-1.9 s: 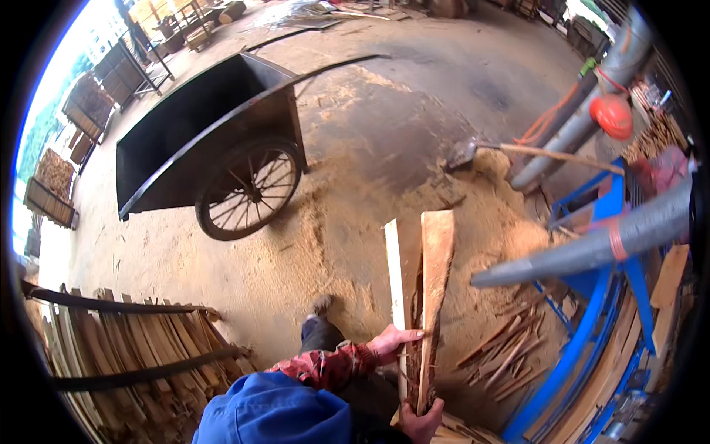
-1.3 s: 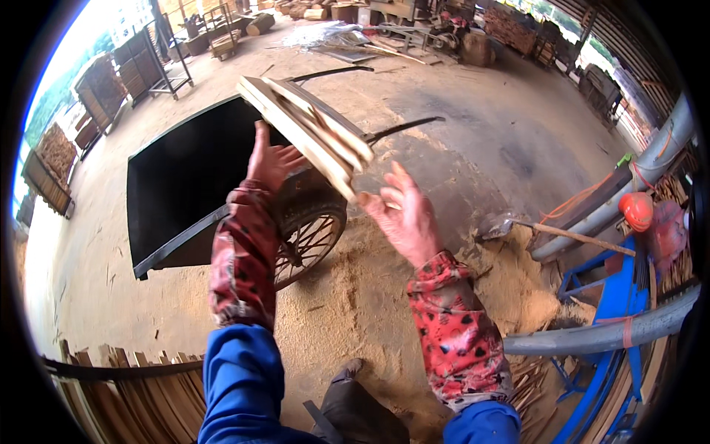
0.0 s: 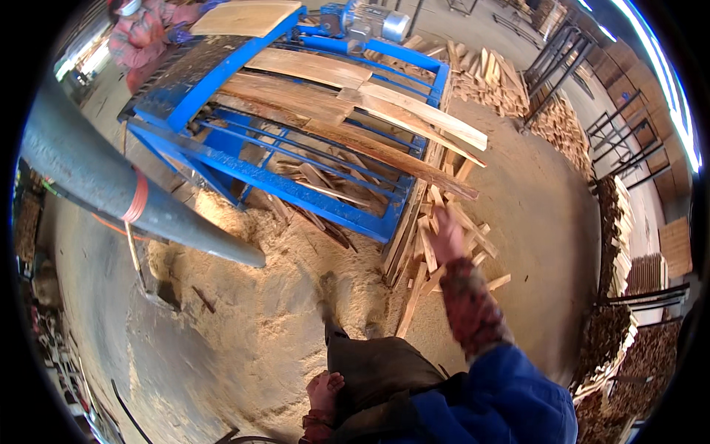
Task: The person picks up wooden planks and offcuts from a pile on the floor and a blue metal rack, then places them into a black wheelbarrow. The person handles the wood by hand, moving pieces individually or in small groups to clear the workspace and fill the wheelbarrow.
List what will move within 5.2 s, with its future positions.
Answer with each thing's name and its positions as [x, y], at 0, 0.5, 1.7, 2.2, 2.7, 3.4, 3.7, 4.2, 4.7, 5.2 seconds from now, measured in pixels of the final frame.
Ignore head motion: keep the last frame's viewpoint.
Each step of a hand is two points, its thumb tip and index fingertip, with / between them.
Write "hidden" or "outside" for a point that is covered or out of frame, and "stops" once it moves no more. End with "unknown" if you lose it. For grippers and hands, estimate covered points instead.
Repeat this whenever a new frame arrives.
tapered wooden plank: [413, 124] [406, 119] [339, 185] [333, 268] [334, 240] [317, 238] [323, 245] [319, 246] [328, 224] [313, 237]
long bark-edged strip: [394, 158] [394, 158] [394, 158] [394, 158] [396, 161] [325, 221] [326, 233] [326, 230] [328, 211] [322, 218]
pale knotty plank: hidden hidden [321, 55] [321, 55] [321, 55] [321, 55] [321, 55] [426, 89] [397, 139] [304, 235]
left hand: [324, 373]/[327, 373] [262, 321]/[265, 323] [358, 223]/[357, 211] [328, 252]/[319, 245] [346, 240]/[343, 233] [341, 239]/[339, 236] [338, 242]/[333, 239] [344, 248]/[334, 246] [353, 233]/[348, 226] [335, 250]/[334, 242]
right hand: [423, 228]/[433, 208] [453, 169]/[466, 156] [419, 254]/[427, 241] [426, 215]/[433, 190] [473, 219]/[474, 200] [395, 283]/[394, 261] [460, 138]/[468, 131] [453, 118]/[464, 125] [443, 213]/[445, 202] [363, 275]/[373, 241]

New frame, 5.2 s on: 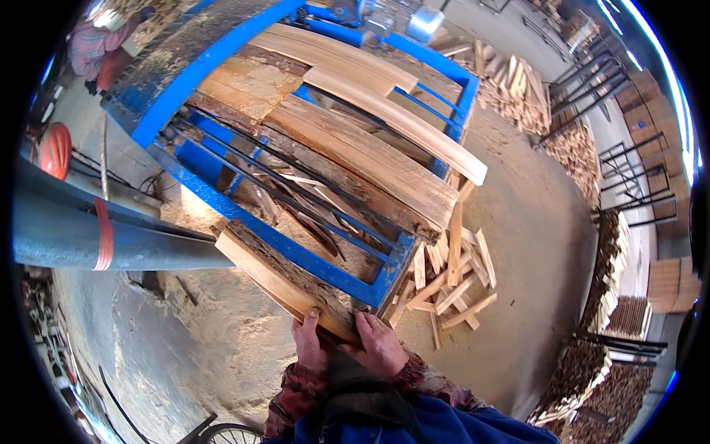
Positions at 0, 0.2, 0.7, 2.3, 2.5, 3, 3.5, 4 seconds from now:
tapered wooden plank: [291, 305] [303, 318] [304, 330] [262, 365] [247, 399] [244, 403] [242, 423] outside
long bark-edged strip: [302, 283] [319, 302] [323, 311] [276, 355] [263, 375] hidden hidden hidden
pale knotty plank: [283, 283] [296, 293] [292, 301] [268, 337] [272, 352] [251, 344] [240, 382] outside
thin bark strip: [349, 186] [349, 186] [349, 186] [327, 303] [275, 342] [238, 340] [230, 377] outside
left hand: [315, 311]/[315, 296] [316, 312]/[314, 299] [307, 317]/[308, 304] [311, 395]/[299, 370] [297, 426]/[279, 400] [276, 428]/[263, 403] [258, 442]/[252, 424] outside
right hand: [341, 344]/[356, 310] [391, 329]/[403, 305] [457, 250]/[456, 229] [294, 324]/[297, 320] [231, 370]/[223, 359] [210, 369]/[211, 361] [243, 400]/[250, 387] outside

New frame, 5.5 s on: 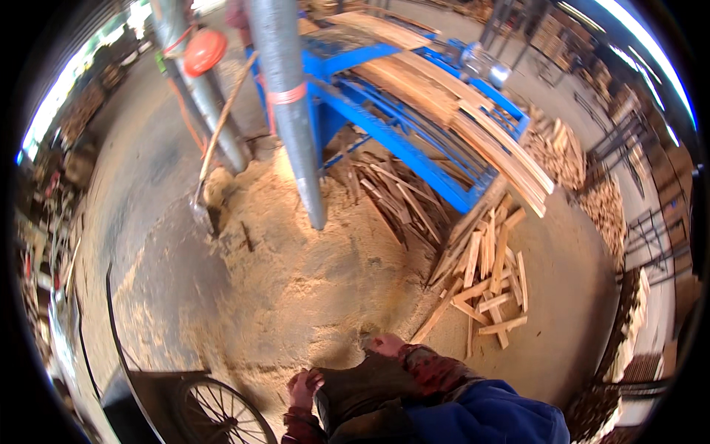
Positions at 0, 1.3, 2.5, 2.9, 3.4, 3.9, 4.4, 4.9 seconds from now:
narrow bark-covered offcut: [405, 98] [405, 98] [549, 168] [444, 176] [400, 206] [399, 221] [412, 223] hidden
wide bark-covered slab: hidden hidden [461, 66] [461, 66] [461, 66] [529, 143] [556, 133] [433, 192]
left hand: [301, 372]/[308, 373] [358, 275]/[359, 281] [516, 188]/[515, 166] [476, 198]/[478, 198] [440, 177]/[441, 180] [439, 181]/[442, 187] [447, 178]/[454, 186] [434, 174]/[442, 182]
right hand: [369, 347]/[370, 344] [486, 238]/[485, 238] [577, 122]/[580, 115] [461, 122]/[463, 114] [540, 166]/[545, 165] [530, 210]/[538, 211] [561, 209]/[560, 214] [476, 219]/[476, 227]

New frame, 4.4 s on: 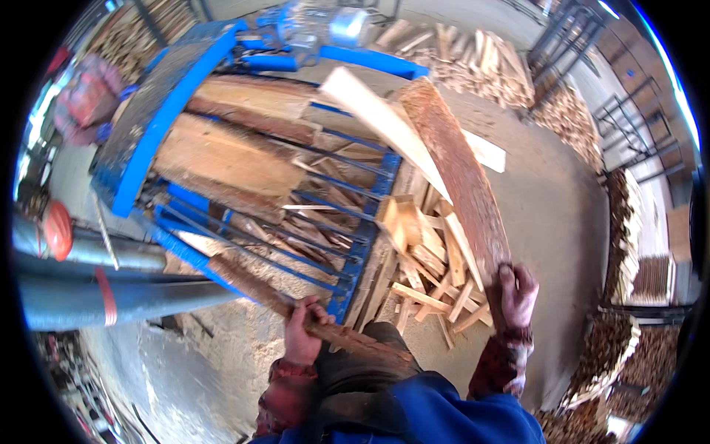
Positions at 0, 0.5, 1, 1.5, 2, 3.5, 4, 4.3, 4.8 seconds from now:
wide bark-covered slab: [464, 189] [294, 312] [300, 329] [304, 331] [303, 336] [294, 346] [297, 330] [296, 319] [287, 339]
reddish bark-edged offcut: [253, 120] [253, 120] [253, 120] [382, 158] [441, 191] [399, 200] [453, 211] [475, 222] [271, 283]
flat pale plank: hidden hidden hidden hidden hidden [382, 204] [439, 194] [456, 199] [221, 313]
left hand: [295, 303]/[314, 299] [273, 315]/[299, 297] [271, 317]/[283, 308] [274, 314]/[288, 305] [280, 317]/[291, 309] [283, 320]/[293, 312] [296, 326]/[300, 314] [294, 321]/[300, 310] [272, 345]/[284, 321]
right hand: [499, 271]/[499, 276] [354, 341]/[364, 338] [461, 244]/[463, 238] [450, 193]/[454, 176] [425, 205]/[438, 182] [404, 222]/[404, 200] [438, 211]/[444, 207] [457, 224]/[463, 214] [232, 323]/[238, 291]

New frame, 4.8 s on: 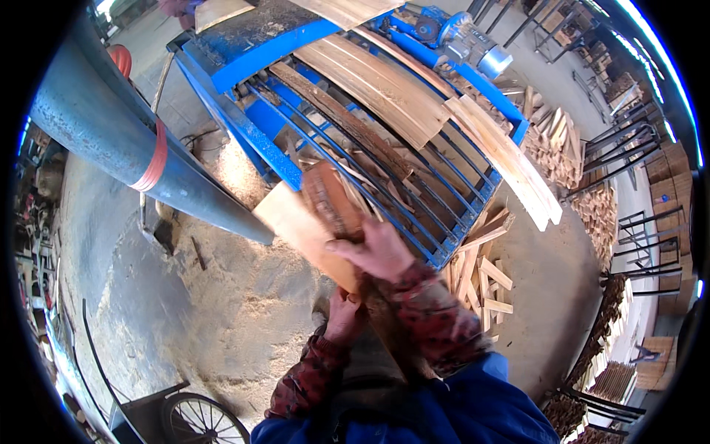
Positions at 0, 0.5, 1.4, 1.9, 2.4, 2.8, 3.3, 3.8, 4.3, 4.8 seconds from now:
wide bark-covered slab: [361, 291] [298, 278] [320, 282] [327, 289] [344, 275] [336, 280] [309, 302] [291, 311] [260, 335] [280, 378]
reddish bark-edged offcut: [346, 233] [286, 285] [304, 294] [306, 299] [320, 289] [320, 294] [300, 313] [289, 323] [259, 342] [283, 375]
flat pale plank: [308, 235] [248, 274] hidden hidden hidden hidden hidden hidden hidden hidden
long dark bark strip: [342, 118] [342, 118] [342, 118] [342, 118] [342, 118] [342, 118] [339, 104] [356, 154] [244, 329] [267, 372]
left hand: [350, 291]/[359, 272] [290, 297]/[298, 279] [292, 291]/[302, 273] [289, 291]/[301, 275] [317, 272]/[321, 260] [312, 283]/[317, 272] [283, 310]/[293, 295] [272, 317]/[283, 302] [251, 336]/[265, 318] [266, 374]/[276, 358]
right hand: [333, 249]/[347, 219] [327, 275]/[329, 259] [385, 249]/[390, 234] [424, 251]/[426, 240] [476, 234]/[479, 227] [408, 199]/[417, 177] [383, 157]/[396, 151] [427, 242]/[436, 228] [353, 384]/[341, 347] [362, 397]/[336, 367]

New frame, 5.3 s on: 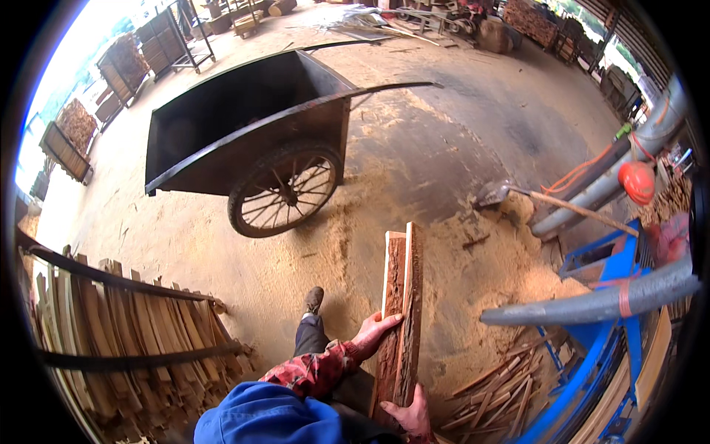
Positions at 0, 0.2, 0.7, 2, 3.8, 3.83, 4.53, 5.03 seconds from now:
wide bark-covered slab: [392, 322] [342, 273] [213, 143] hidden hidden hidden hidden hidden
reddish bark-edged offcut: [389, 322] [340, 273] [211, 144] hidden hidden hidden hidden hidden
long dark bark strip: [410, 316] [353, 262] [222, 130] hidden hidden hidden hidden hidden
left hand: [400, 314]/[403, 316] [344, 266]/[352, 269] [196, 118]/[213, 117] [398, 358]/[395, 360] [454, 437]/[449, 434] [454, 437]/[450, 434] [409, 396]/[408, 391] [382, 413]/[383, 408]
right hand: [381, 403]/[411, 380] [340, 355]/[375, 330] [217, 148]/[239, 138] [383, 397]/[380, 399] [375, 433]/[370, 430] [375, 432]/[370, 429] [328, 423]/[324, 420] [320, 423]/[319, 431]

